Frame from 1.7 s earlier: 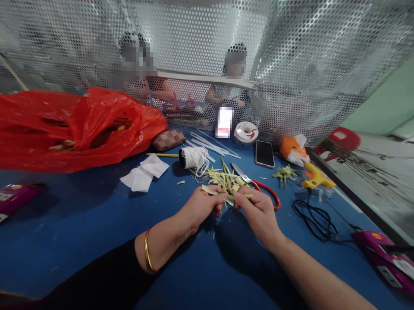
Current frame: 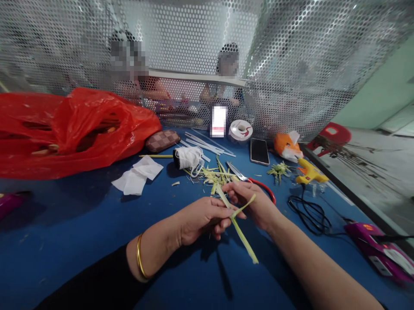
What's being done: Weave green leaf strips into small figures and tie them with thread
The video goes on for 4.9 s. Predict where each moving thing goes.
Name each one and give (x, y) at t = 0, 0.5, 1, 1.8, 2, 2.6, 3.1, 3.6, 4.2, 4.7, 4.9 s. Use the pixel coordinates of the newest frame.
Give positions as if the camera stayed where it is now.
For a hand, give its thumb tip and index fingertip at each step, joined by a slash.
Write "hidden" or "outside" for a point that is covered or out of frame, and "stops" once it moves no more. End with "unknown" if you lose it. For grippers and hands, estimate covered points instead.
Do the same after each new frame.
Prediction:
cross-shaped woven leaf strips: (232, 216) (231, 222) (232, 216) (220, 192) (220, 192) (220, 196) (222, 201) (224, 204) (217, 186) stops
left hand: (238, 211)/(245, 219) (243, 218)/(243, 229) (240, 207)/(241, 221) (225, 191)/(225, 197) (223, 192)/(226, 196) (224, 195)/(224, 192) (230, 198)/(231, 202) (233, 202)/(232, 205) (223, 189)/(222, 180) (224, 191)/(220, 181) (222, 191)/(219, 182)
right hand: (233, 182)/(225, 190) (223, 195)/(229, 202) (229, 184)/(228, 192) (222, 200)/(224, 214) (220, 204)/(223, 218) (241, 171)/(231, 191) (228, 190)/(234, 199) (231, 188)/(233, 195) (221, 197)/(224, 203) (219, 193)/(220, 201) (220, 196)/(224, 209)

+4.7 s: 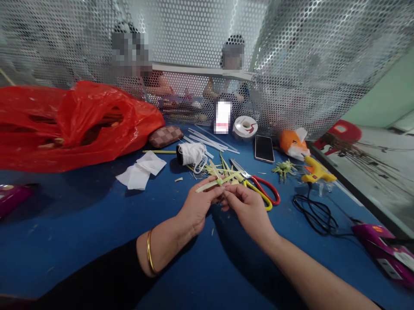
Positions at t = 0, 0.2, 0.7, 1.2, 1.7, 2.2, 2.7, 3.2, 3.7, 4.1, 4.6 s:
cross-shaped woven leaf strips: (220, 182) (219, 182) (219, 185) (220, 184) (222, 190) (223, 194) (237, 187) (233, 196) (232, 202) (230, 200) (228, 204)
left hand: (227, 187)/(223, 177) (225, 187)/(222, 178) (224, 189)/(222, 180) (225, 184)/(224, 180) (231, 188)/(228, 193) (232, 192)/(227, 193) (234, 198)/(242, 180) (237, 192)/(237, 193) (238, 199)/(239, 197) (236, 197)/(236, 198) (236, 197)/(236, 202)
right hand: (223, 190)/(223, 197) (224, 193)/(227, 206) (223, 199)/(228, 212) (230, 183)/(230, 193) (231, 184)/(235, 191) (235, 183)/(239, 192) (248, 174)/(247, 180) (240, 178)/(240, 188) (234, 182)/(239, 194) (231, 184)/(234, 192) (232, 183)/(235, 192)

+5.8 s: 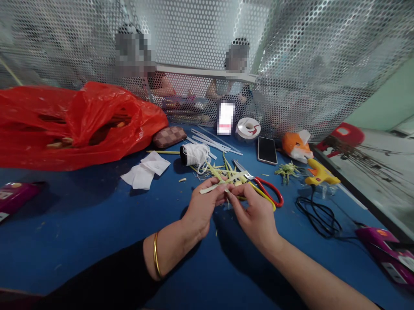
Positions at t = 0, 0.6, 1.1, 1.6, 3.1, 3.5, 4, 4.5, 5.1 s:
cross-shaped woven leaf strips: (223, 183) (224, 182) (222, 182) (225, 184) (234, 197) (218, 185) (229, 195) (238, 209) (238, 209)
wide tapered green leaf: (164, 152) (164, 152) (164, 152) (164, 152) (164, 152) (164, 152) (164, 152) (172, 152) (220, 166)
left hand: (229, 185)/(227, 180) (230, 186)/(221, 179) (226, 183)/(224, 180) (229, 187)/(226, 182) (238, 198)/(240, 199) (223, 180)/(223, 176) (232, 218)/(234, 179) (176, 150)/(173, 143) (224, 154)/(221, 158)
right hand: (231, 194)/(232, 197) (228, 192)/(233, 195) (229, 199)/(222, 193) (232, 198)/(227, 202) (239, 189)/(242, 199) (261, 170)/(258, 172) (251, 178)/(248, 180) (250, 179)/(247, 180) (250, 160)/(243, 162)

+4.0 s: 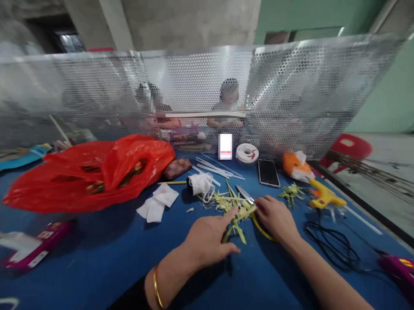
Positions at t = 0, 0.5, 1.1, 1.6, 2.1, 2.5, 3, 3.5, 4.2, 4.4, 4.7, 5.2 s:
cross-shaped woven leaf strips: (234, 226) (246, 249) stops
wide tapered green leaf: (172, 183) (181, 183) (221, 202) (239, 214) (236, 208) (235, 208) (237, 209) (222, 196) (209, 204) (211, 210) (238, 190) (226, 192)
left hand: (239, 251)/(237, 209) (185, 181)/(181, 175) (222, 192)/(221, 195) (245, 227)/(235, 223) (234, 217)/(226, 217) (231, 214)/(225, 216) (243, 226)/(233, 223) (234, 211)/(226, 210) (230, 209)/(224, 205) (233, 212)/(224, 213) (239, 213)/(235, 212) (235, 211)/(234, 215)
right hand: (256, 205)/(254, 207) (254, 206)/(252, 207) (246, 194)/(241, 195) (237, 201)/(241, 206) (232, 209)/(233, 208) (234, 207)/(238, 210) (234, 205)/(243, 208) (232, 213)/(238, 217) (239, 208)/(244, 210) (241, 205)/(244, 205) (263, 193)/(262, 192) (238, 230)/(228, 224)

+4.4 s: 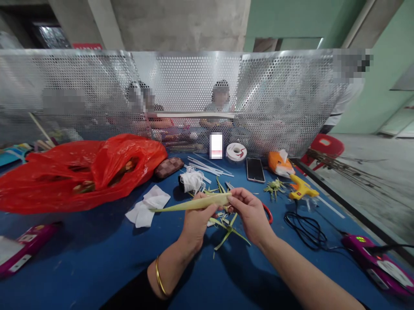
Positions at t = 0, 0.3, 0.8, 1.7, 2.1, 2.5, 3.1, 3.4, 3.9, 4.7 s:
wide tapered green leaf: (201, 203) (225, 184) (214, 186) (214, 184) (212, 185) (211, 184) (212, 185) (213, 185) (209, 186) (211, 189)
left hand: (220, 204)/(212, 205) (226, 205)/(223, 205) (222, 203)/(222, 207) (220, 202)/(219, 204) (220, 203)/(219, 205) (221, 204)/(223, 202) (220, 205)/(222, 199) stops
right hand: (227, 197)/(230, 197) (247, 186)/(246, 185) (224, 220)/(216, 215) (222, 216)/(215, 213) (221, 213)/(215, 209) (223, 210)/(217, 207) (224, 211)/(218, 209) (225, 210)/(219, 208) (223, 206)/(222, 203) (225, 205)/(221, 209)

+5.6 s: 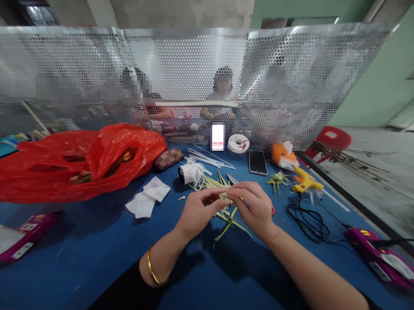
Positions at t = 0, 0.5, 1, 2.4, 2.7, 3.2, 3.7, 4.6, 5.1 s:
wide tapered green leaf: (219, 189) (222, 194) (174, 168) (203, 189) (203, 189) (203, 189) (189, 185) (229, 175) (222, 165)
scissors with red and yellow handles: (233, 180) (233, 180) (244, 192) (232, 205) (232, 205) (232, 203) (251, 187) (251, 202) (251, 202)
left hand: (229, 200)/(230, 192) (217, 194)/(220, 195) (173, 168)/(169, 168) (209, 185)/(207, 187) (208, 184)/(207, 185) (209, 185)/(208, 185) (196, 177)/(196, 175) (233, 182)/(229, 179) (222, 166)/(221, 166)
right hand: (231, 194)/(227, 195) (229, 191)/(229, 195) (257, 204)/(251, 194) (225, 214)/(222, 201) (224, 213)/(221, 205) (225, 212)/(222, 204) (253, 192)/(256, 188) (228, 179)/(222, 172) (229, 165)/(230, 170)

